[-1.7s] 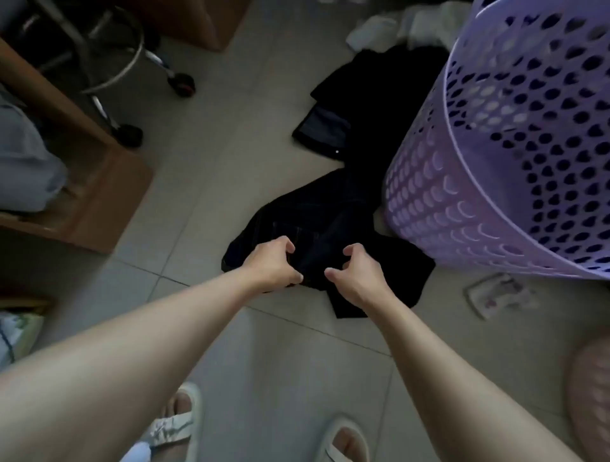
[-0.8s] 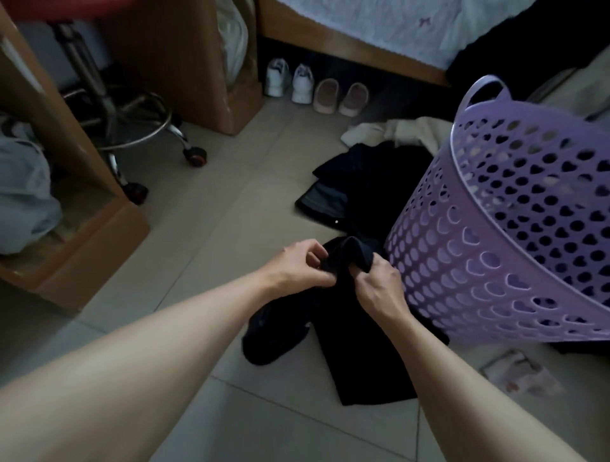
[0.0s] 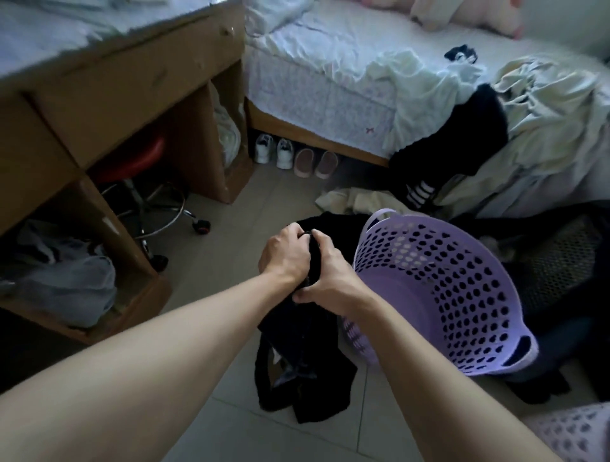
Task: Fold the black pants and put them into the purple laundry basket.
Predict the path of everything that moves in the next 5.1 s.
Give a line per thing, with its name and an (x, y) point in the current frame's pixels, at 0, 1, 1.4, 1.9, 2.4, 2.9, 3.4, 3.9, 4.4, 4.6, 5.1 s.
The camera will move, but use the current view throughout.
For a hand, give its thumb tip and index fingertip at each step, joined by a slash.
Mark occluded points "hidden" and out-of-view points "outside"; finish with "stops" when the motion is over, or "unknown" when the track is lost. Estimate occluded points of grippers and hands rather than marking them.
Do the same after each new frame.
black pants: (303, 343) outside hidden hidden hidden hidden hidden hidden hidden hidden hidden

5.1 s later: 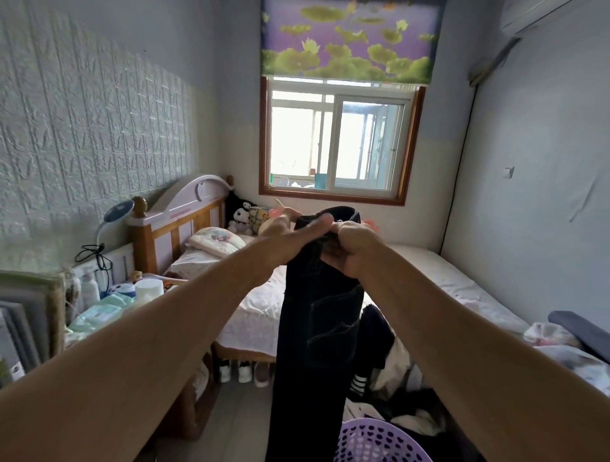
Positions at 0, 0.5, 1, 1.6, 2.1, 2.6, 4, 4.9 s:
black pants: (316, 338) (305, 330) (313, 316) (319, 319) (339, 344) (324, 355) (346, 357) (382, 386)
left hand: (341, 224)/(316, 225) (296, 233)/(301, 218) (303, 274)/(298, 254) (293, 208)/(300, 216) (271, 217)/(294, 234) (295, 253)/(289, 258) (322, 312)/(321, 304) (362, 323)/(358, 307)
right hand: (321, 228)/(318, 229) (301, 253)/(319, 211) (316, 189)/(332, 182) (343, 266)/(345, 261) (375, 250)/(382, 227) (379, 300)/(380, 249) (365, 238)/(373, 234) (367, 288)/(385, 273)

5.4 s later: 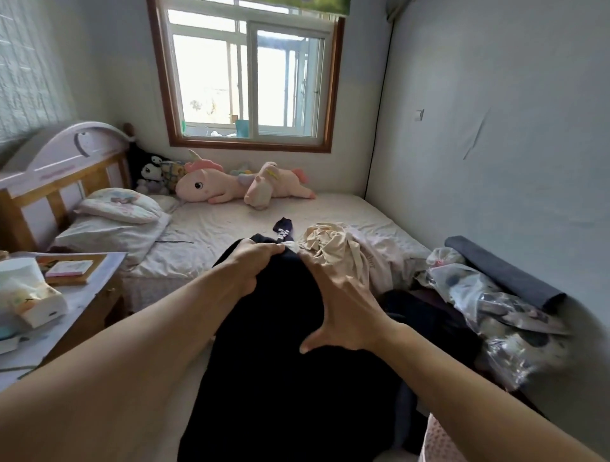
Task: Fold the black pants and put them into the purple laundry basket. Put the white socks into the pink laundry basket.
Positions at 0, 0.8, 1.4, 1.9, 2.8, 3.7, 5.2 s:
black pants: (286, 367) (341, 359) (327, 372) (317, 400) (299, 435) (287, 425) (287, 425)
left hand: (286, 248)/(285, 251) (339, 267)/(341, 253) (306, 292)/(315, 281) (291, 346)/(298, 330) (298, 389)/(295, 376) (346, 424)/(347, 412) outside
right hand: (299, 347)/(301, 253) (381, 296)/(376, 264) (352, 309)/(351, 294) (344, 350)/(334, 335) (312, 389)/(312, 373) (361, 427)/(365, 413) outside

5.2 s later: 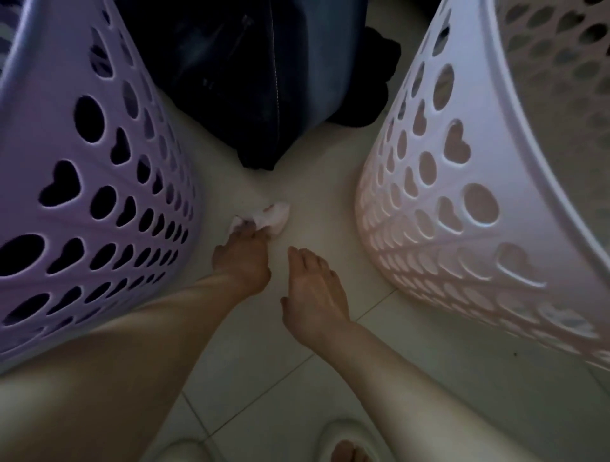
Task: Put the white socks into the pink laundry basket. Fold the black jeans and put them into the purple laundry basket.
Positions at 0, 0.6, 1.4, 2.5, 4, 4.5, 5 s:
white sock: (262, 220) (307, 200) hidden hidden hidden hidden hidden
faded black jeans: (310, 67) (310, 67) (310, 67) (310, 67) outside hidden hidden
left hand: (263, 265)/(262, 222) (259, 251)/(293, 252) unknown
right hand: (283, 299)/(288, 243) (295, 252)/(286, 221) unknown

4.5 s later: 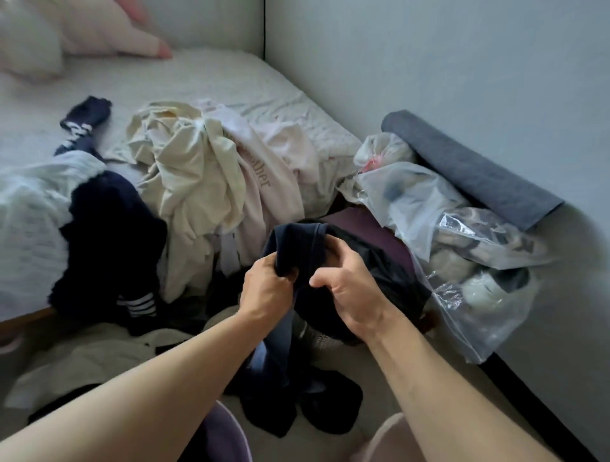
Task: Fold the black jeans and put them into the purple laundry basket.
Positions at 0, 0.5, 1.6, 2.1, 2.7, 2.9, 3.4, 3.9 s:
faded black jeans: (291, 286) (324, 206) (415, 62) (352, 119) (414, 161) (465, 164) (482, 1) outside
left hand: (295, 269)/(296, 276) (342, 24)/(353, 26) outside unknown
right hand: (308, 281)/(304, 243) (280, 200)/(302, 192) unknown

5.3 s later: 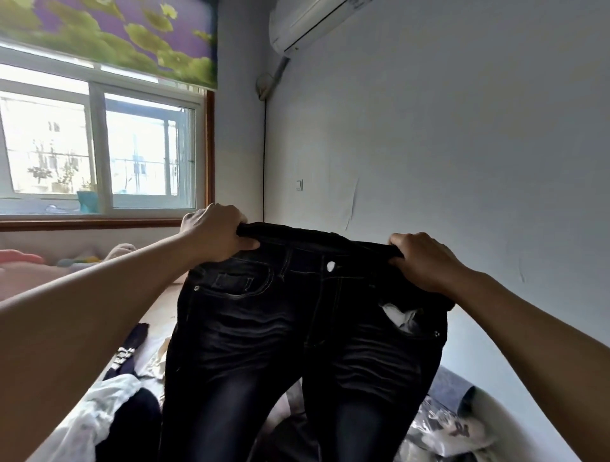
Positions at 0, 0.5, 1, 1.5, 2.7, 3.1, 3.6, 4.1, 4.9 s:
faded black jeans: (307, 333) (300, 335) (290, 340) (300, 321) (310, 330) (309, 350) (318, 367) (317, 371) (319, 339)
left hand: (264, 237)/(245, 234) (295, 254)/(284, 260) (294, 260)/(293, 216) (275, 188)/(260, 179) (272, 227)/(274, 241) (278, 282)/(262, 252) (272, 256)/(278, 250) (277, 288)/(274, 276) (290, 338)/(286, 327)
right hand: (391, 256)/(396, 257) (337, 263)/(339, 265) (334, 241)/(325, 238) (330, 253)/(333, 244) (363, 268)/(366, 249) (365, 274)/(356, 267) (361, 287)/(388, 248) (366, 287)/(365, 277) (348, 258)/(352, 251)

